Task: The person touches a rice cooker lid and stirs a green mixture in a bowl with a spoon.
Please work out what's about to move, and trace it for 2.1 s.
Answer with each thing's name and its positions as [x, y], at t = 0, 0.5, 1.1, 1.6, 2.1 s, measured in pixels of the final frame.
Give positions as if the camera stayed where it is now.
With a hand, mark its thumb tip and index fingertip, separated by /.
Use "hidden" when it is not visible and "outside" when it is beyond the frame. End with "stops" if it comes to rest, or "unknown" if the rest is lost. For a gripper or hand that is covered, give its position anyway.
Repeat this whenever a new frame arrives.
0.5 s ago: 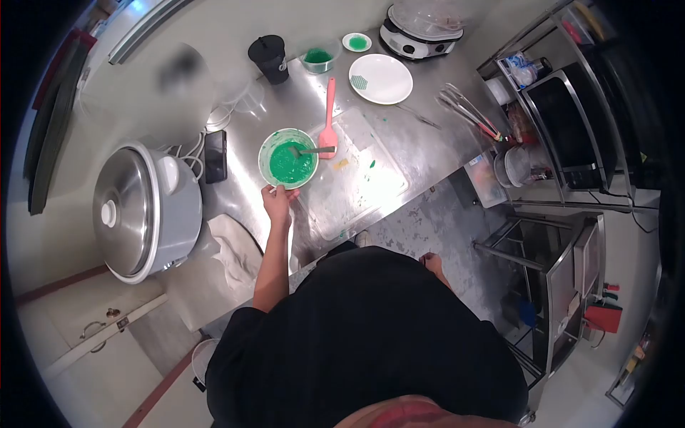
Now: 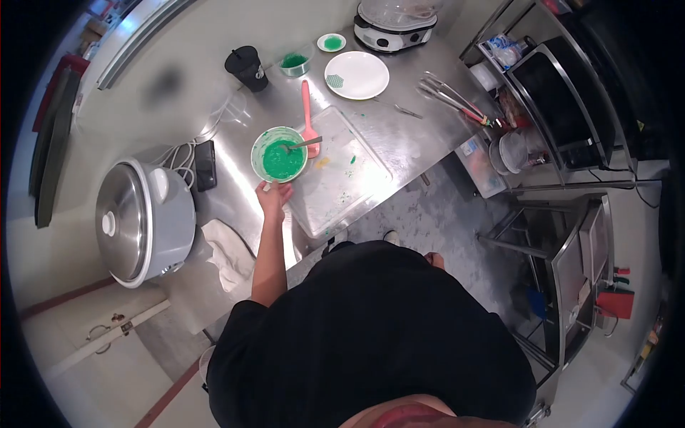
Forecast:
left hand: [274, 179]/[266, 182] outside outside outside outside
right hand: [424, 257]/[424, 259] [452, 227]/[453, 235] [449, 239]/[452, 242] [438, 232]/[442, 236] [418, 233]/[420, 231]

